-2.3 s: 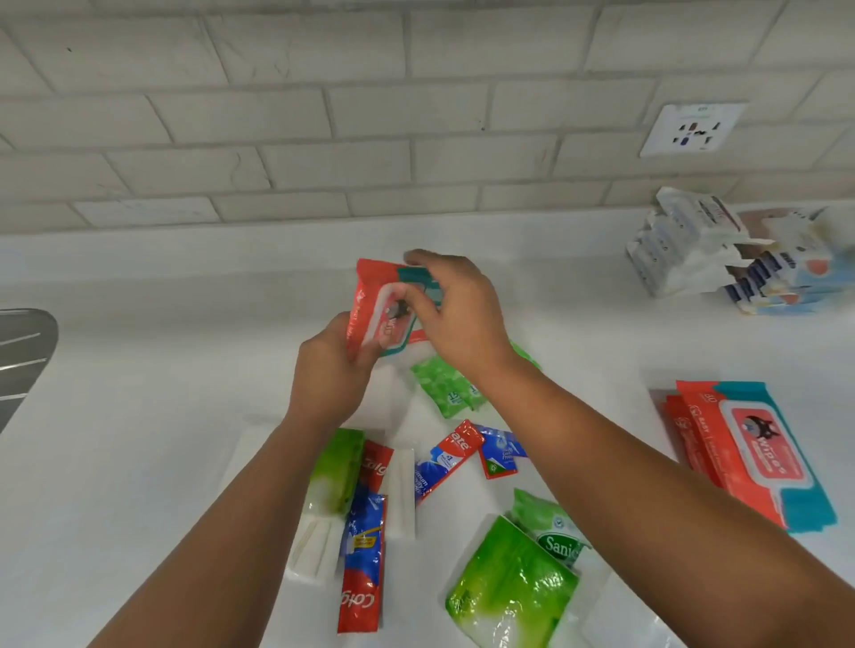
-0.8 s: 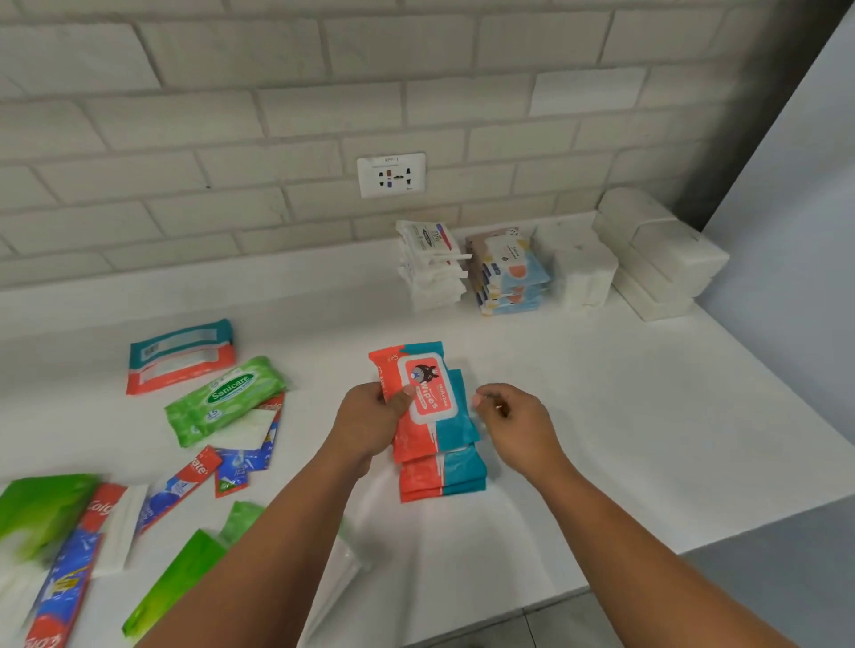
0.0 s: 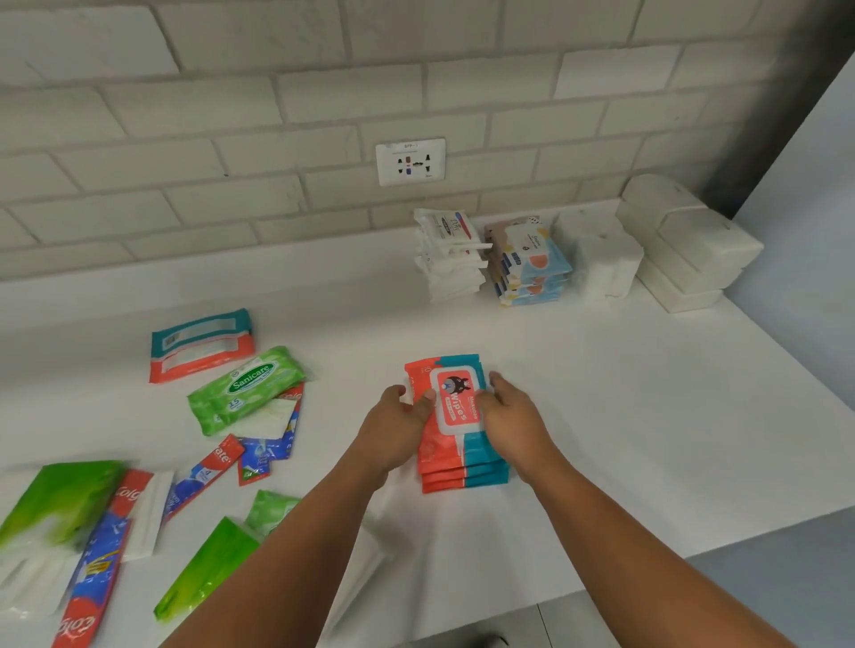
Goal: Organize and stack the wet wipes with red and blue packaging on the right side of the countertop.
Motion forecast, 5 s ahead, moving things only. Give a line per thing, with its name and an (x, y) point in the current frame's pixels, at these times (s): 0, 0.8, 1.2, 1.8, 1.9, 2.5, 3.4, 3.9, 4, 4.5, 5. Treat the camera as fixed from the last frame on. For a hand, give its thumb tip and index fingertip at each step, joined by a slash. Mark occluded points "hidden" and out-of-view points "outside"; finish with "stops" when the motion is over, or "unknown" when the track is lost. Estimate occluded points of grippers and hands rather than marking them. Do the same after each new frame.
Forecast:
red and blue wet wipes pack: (202, 345) (202, 345) (198, 337) (186, 319) (176, 315) (318, 344) (456, 401) (457, 405) (456, 405) (426, 388) (392, 328)
stack of red and blue wet wipes packs: (461, 468) (461, 468) (461, 468) (461, 468) (461, 468) (461, 468) (461, 468) (459, 439) (457, 435) (429, 411) (397, 348)
left hand: (431, 385)/(409, 387) (193, 380)/(194, 360) (199, 376)/(192, 344) (177, 343)/(176, 329) (177, 331)/(175, 323) (312, 359)/(322, 360) (461, 397)/(429, 389) (446, 401)/(443, 391) (446, 402)/(444, 391) (413, 386)/(414, 376) (379, 325)/(385, 320)
right hand: (479, 384)/(471, 381) (226, 365)/(229, 351) (234, 348)/(232, 341) (180, 318)/(174, 308) (175, 301)/(173, 289) (331, 337)/(336, 339) (472, 383)/(483, 385) (478, 391)/(467, 376) (476, 392)/(466, 376) (446, 374)/(439, 367) (407, 316)/(403, 312)

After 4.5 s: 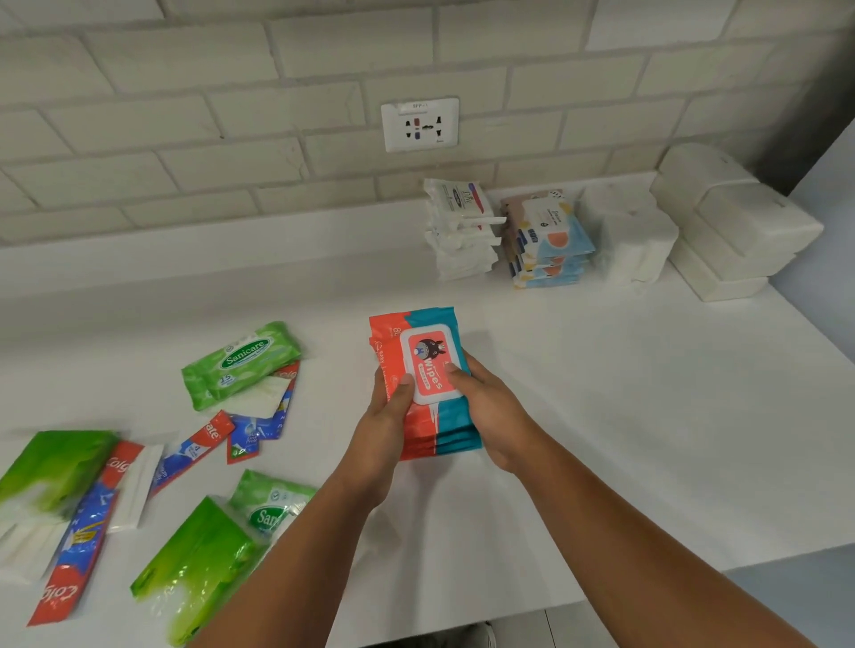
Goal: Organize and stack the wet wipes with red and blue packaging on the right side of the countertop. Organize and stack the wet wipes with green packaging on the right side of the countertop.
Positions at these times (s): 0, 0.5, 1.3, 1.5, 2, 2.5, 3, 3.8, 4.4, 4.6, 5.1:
red and blue wet wipes pack: (423, 374) (392, 308) (383, 246) (383, 242) (381, 236) stops
stack of red and blue wet wipes packs: (427, 398) (399, 330) (390, 268) (389, 263) (388, 258) stops
green Sanicare wipes pack: (242, 362) (242, 362) (242, 362) (242, 362) (242, 362) (242, 362) (242, 362) (222, 371) (245, 380) (319, 402) (373, 407)
left hand: (407, 372)/(411, 360) (377, 303)/(386, 299) (366, 240)/(379, 240) (367, 236)/(379, 237) (362, 225)/(372, 240) (350, 241)/(335, 243) (273, 359)/(266, 342) (220, 392)/(206, 383) (251, 358)/(245, 349) (333, 365)/(322, 362) (372, 396)/(366, 401)
right hand: (445, 360)/(440, 352) (409, 295)/(406, 291) (397, 236)/(391, 240) (394, 228)/(391, 233) (389, 217)/(394, 222) (389, 248)/(392, 229) (313, 353)/(323, 331) (240, 382)/(261, 345) (285, 385)/(305, 343) (342, 399)/(343, 388) (395, 409)/(397, 402)

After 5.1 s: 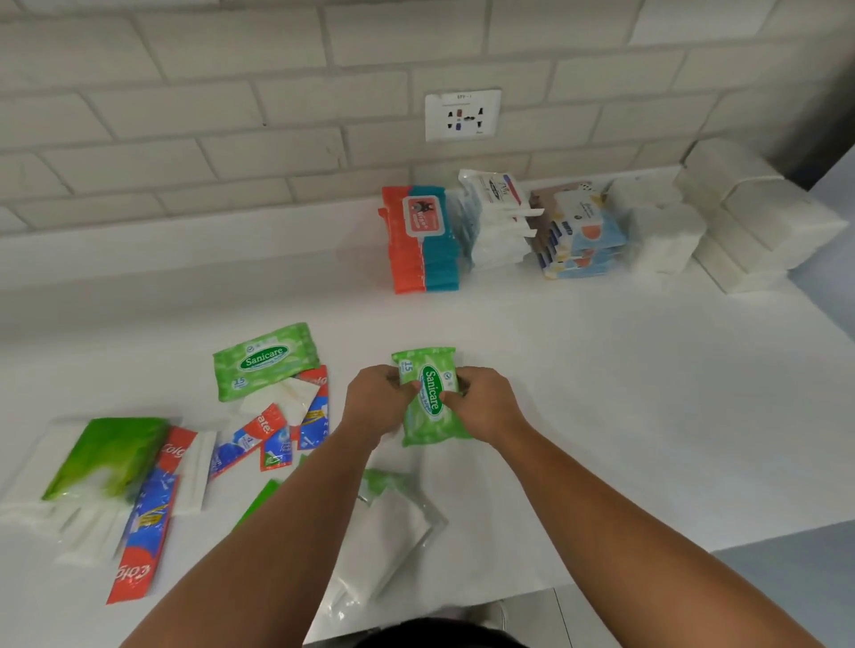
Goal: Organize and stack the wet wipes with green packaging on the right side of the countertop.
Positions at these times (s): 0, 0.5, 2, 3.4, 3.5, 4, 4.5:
green Sanicare wipes pack: (430, 394) (411, 403) (411, 403) hidden hidden hidden hidden
green Sanicare wipes pack: (266, 359) (266, 359) (325, 320) (420, 410) stops
green Sanicare wipes pack: (382, 484) (382, 484) (382, 484) (382, 484) (382, 484) (328, 488) (345, 487)
glossy green and white tissue pack: (259, 502) (259, 502) (259, 502) (259, 502) (259, 502) (246, 546) (224, 550)
left hand: (419, 384)/(412, 388) (336, 357)/(333, 349) (285, 309)/(287, 308) (320, 433)/(319, 422) (324, 472)/(314, 447) (319, 525)/(280, 478) (312, 509)/(287, 467)
right hand: (442, 396)/(442, 389) (375, 360)/(382, 339) (335, 313)/(333, 315) (370, 442)/(371, 416) (350, 476)/(346, 441) (320, 497)/(340, 457) (325, 474)/(342, 458)

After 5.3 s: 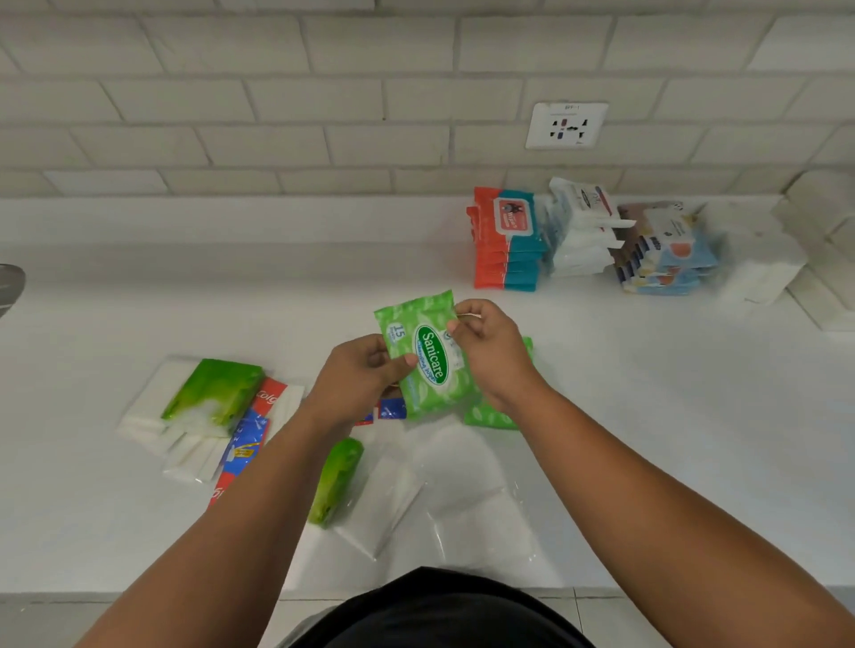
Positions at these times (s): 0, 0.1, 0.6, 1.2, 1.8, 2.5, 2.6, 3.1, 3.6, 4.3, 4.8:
green Sanicare wipes pack: (426, 354) (450, 350) (498, 368) (498, 374) (462, 353) (420, 284) (418, 276) (422, 251) stops
left hand: (413, 359)/(413, 353) (435, 352)/(434, 349) (482, 359)/(476, 362) (488, 363)/(489, 365) (450, 363)/(453, 348) (403, 297)/(412, 284) (402, 290)/(412, 277) (410, 267)/(419, 256) (410, 262)/(420, 250) (392, 290)/(385, 275) (384, 449)/(384, 431)
right hand: (449, 325)/(451, 317) (465, 313)/(457, 311) (525, 340)/(525, 338) (519, 381)/(512, 372) (488, 358)/(472, 339) (440, 293)/(428, 276) (437, 286)/(425, 270) (434, 261)/(423, 250) (439, 255)/(431, 246) (408, 284)/(411, 266) (415, 441)/(403, 422)

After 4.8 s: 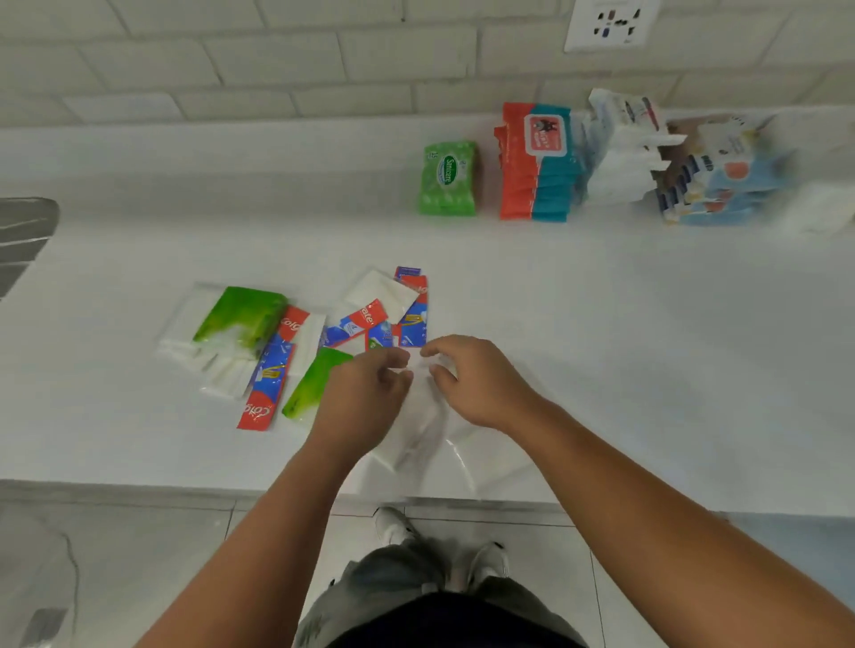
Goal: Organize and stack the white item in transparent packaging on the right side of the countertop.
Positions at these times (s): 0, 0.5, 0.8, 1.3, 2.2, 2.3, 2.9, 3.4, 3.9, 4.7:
white item in clear packet: (407, 434) (426, 422) (429, 396) (402, 351) (479, 384) (478, 385) (476, 369) (476, 369) hidden hidden
white item in clear packet: (488, 454) (496, 442) (521, 421) (493, 361) hidden hidden hidden hidden hidden hidden
white item in clear packet: (381, 293) (381, 293) (381, 293) (381, 293) (381, 293) (381, 293) (381, 293) (382, 288) (405, 269) (474, 383)
left hand: (403, 373)/(403, 357) (441, 428)/(420, 397) (410, 413)/(420, 365) (395, 343)/(387, 350) (472, 362)/(451, 357) (473, 361)/(447, 353) (362, 319)/(361, 312) (361, 288)/(351, 264) (382, 244)/(384, 242) (458, 363)/(445, 369)
right hand: (434, 366)/(423, 349) (494, 460)/(481, 398) (511, 406)/(525, 400) (507, 370)/(509, 359) (505, 397)/(510, 356) (505, 397)/(510, 356) (417, 326)/(422, 301) (395, 310)/(404, 279) (420, 276)/(425, 288) (499, 389)/(507, 386)

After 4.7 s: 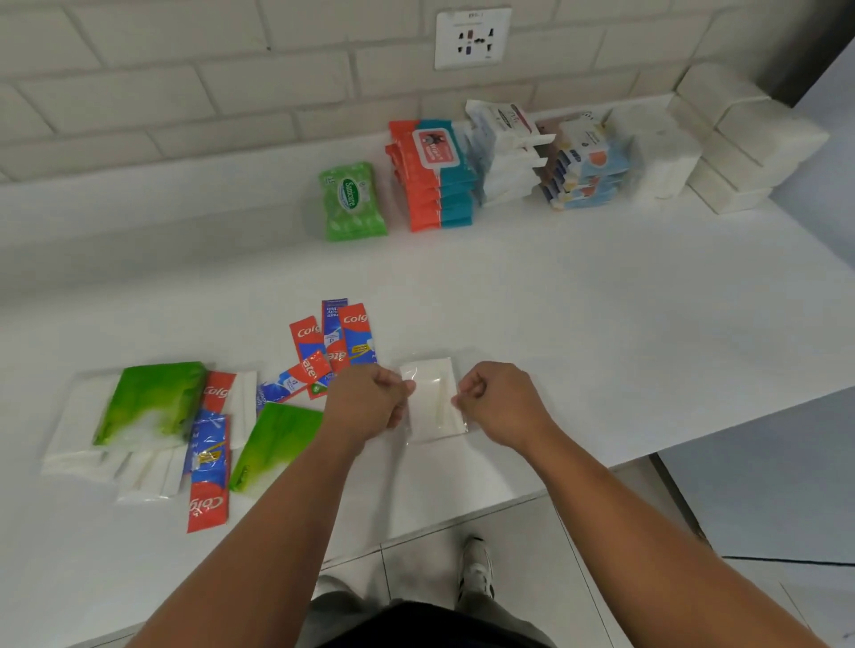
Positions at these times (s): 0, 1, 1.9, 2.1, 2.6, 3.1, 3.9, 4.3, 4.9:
white item in clear packet: (80, 418) (80, 418) (82, 405) (71, 392) (139, 346) (348, 355) (436, 394) stops
left hand: (411, 383)/(399, 393) (284, 384)/(284, 377) (113, 434)/(90, 440) (87, 427)/(76, 422) (107, 365)/(111, 363) (328, 360)/(332, 368) (426, 394)/(406, 391) (375, 377)/(355, 362) (116, 418)/(99, 396)
right hand: (458, 399)/(464, 393) (327, 403)/(337, 377) (192, 407)/(156, 370) (183, 402)/(162, 366) (165, 339)/(184, 356) (372, 344)/(366, 355) (464, 378)/(465, 377) (452, 363)/(458, 352) (174, 410)/(181, 388)

